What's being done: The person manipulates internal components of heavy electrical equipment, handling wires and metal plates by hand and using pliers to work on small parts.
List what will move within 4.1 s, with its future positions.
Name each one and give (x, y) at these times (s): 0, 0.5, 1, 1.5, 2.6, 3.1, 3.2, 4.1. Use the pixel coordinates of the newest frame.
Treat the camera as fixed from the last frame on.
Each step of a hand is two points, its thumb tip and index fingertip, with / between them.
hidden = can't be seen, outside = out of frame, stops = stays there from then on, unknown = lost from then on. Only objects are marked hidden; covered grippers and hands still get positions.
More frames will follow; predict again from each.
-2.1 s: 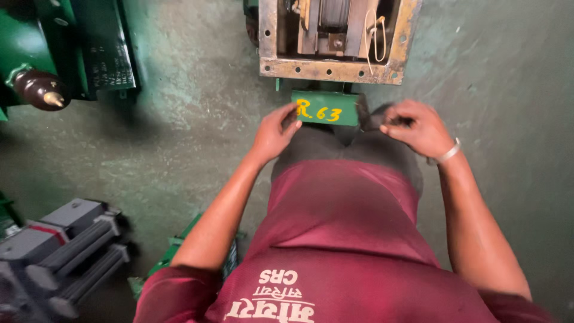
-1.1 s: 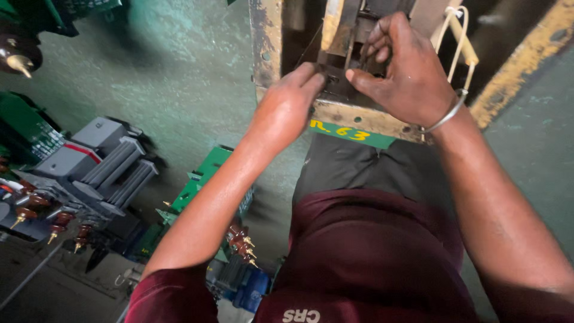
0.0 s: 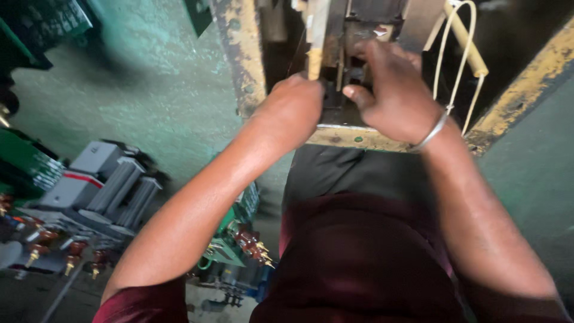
left hand: (308, 105)/(312, 104) (298, 109)/(301, 105) (305, 116)/(315, 103) (306, 122)/(316, 102) (319, 104)/(317, 87) (302, 118)/(308, 94) (300, 118)/(305, 99) (307, 116)/(313, 95)
right hand: (346, 94)/(357, 48) (360, 93)/(363, 65) (348, 101)/(355, 80) (350, 96)/(355, 72) (420, 84)/(424, 58) (399, 75)/(393, 55) (384, 81)/(377, 59) (376, 86)/(376, 60)

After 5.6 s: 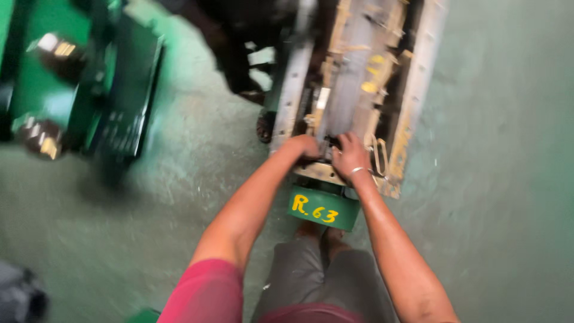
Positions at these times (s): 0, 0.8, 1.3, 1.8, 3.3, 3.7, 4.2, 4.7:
dark L-shaped metal bracket: (323, 153) hidden hidden (271, 272) hidden outside outside outside
left hand: (323, 152)/(310, 159) (339, 163)/(335, 156) (346, 166)/(341, 159) (274, 271)/(275, 271) outside outside outside outside
right hand: (334, 149)/(340, 135) (322, 157)/(323, 142) (326, 137)/(325, 126) (271, 225)/(276, 218) outside outside outside outside

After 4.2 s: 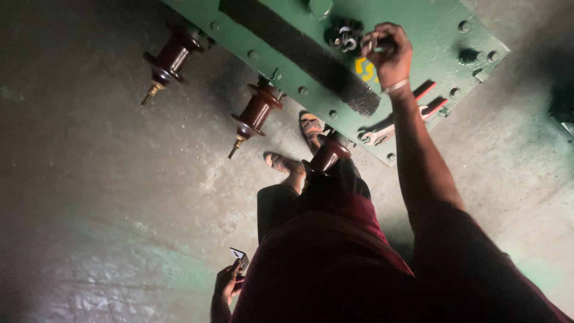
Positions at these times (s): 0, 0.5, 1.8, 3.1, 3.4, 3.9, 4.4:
dark L-shaped metal bracket: (239, 260) (231, 245) hidden outside outside stops
bolt with nut and washers: (375, 43) (390, 200) outside hidden hidden hidden hidden
left hand: (240, 256)/(244, 268) (235, 239)/(235, 248) outside outside outside/(460, 322) outside outside
right hand: (367, 51)/(376, 37) (398, 206)/(384, 194) outside outside outside outside outside

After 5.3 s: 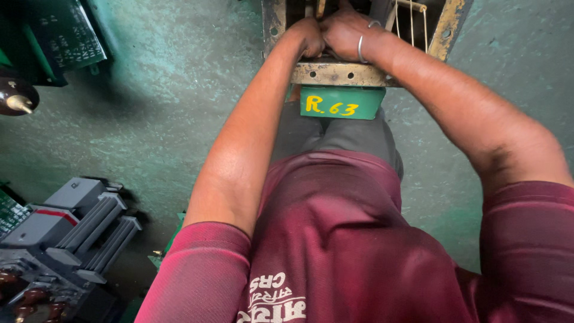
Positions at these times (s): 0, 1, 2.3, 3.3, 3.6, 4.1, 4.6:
left hand: (318, 56)/(315, 44) (331, 50)/(320, 49) (323, 54)/(321, 47) (311, 46)/(311, 42) (313, 45)/(313, 44) (321, 46)/(321, 43) (318, 53)/(318, 45)
right hand: (325, 46)/(322, 41) (332, 44)/(327, 39) (333, 40)/(324, 35) (328, 35)/(318, 29) (331, 37)/(319, 31) (332, 37)/(324, 33) (331, 39)/(330, 34)

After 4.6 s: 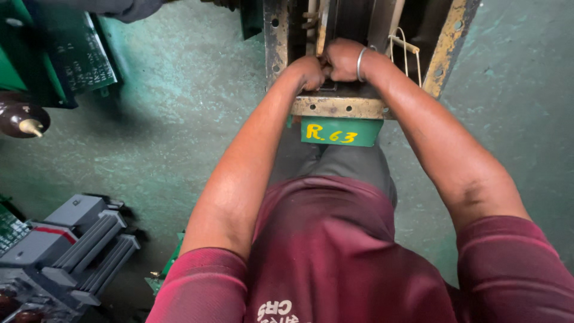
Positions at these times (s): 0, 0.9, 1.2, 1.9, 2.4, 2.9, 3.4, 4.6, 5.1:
left hand: (319, 84)/(319, 75) (313, 83)/(310, 76) (311, 86)/(309, 78) (316, 82)/(313, 76) (325, 81)/(327, 78) (334, 80)/(335, 78) (329, 80)/(329, 77) (324, 77)/(323, 74) (325, 75)/(322, 74)
right hand: (331, 72)/(330, 67) (323, 82)/(327, 71) (325, 75)/(325, 69) (323, 75)/(323, 71) (329, 75)/(330, 65) (333, 79)/(337, 69) (329, 79)/(333, 64) (327, 75)/(331, 64) (330, 73)/(330, 67)

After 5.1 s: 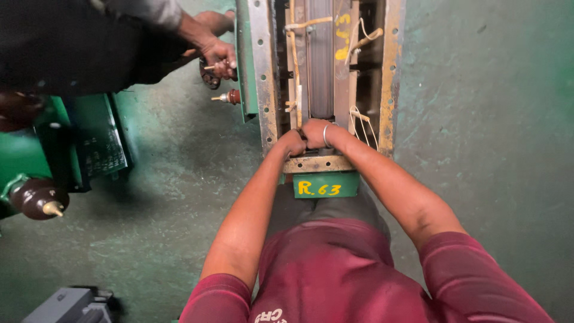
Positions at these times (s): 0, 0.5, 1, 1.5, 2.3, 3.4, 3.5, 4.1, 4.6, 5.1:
right hand: (309, 142)/(309, 138) (306, 143)/(308, 138) (306, 147)/(305, 138) (311, 145)/(314, 138) (308, 147)/(309, 140) (309, 144)/(306, 142) (306, 144)/(310, 140) (310, 146)/(310, 142) (323, 123)/(319, 121) (340, 158)/(338, 149)

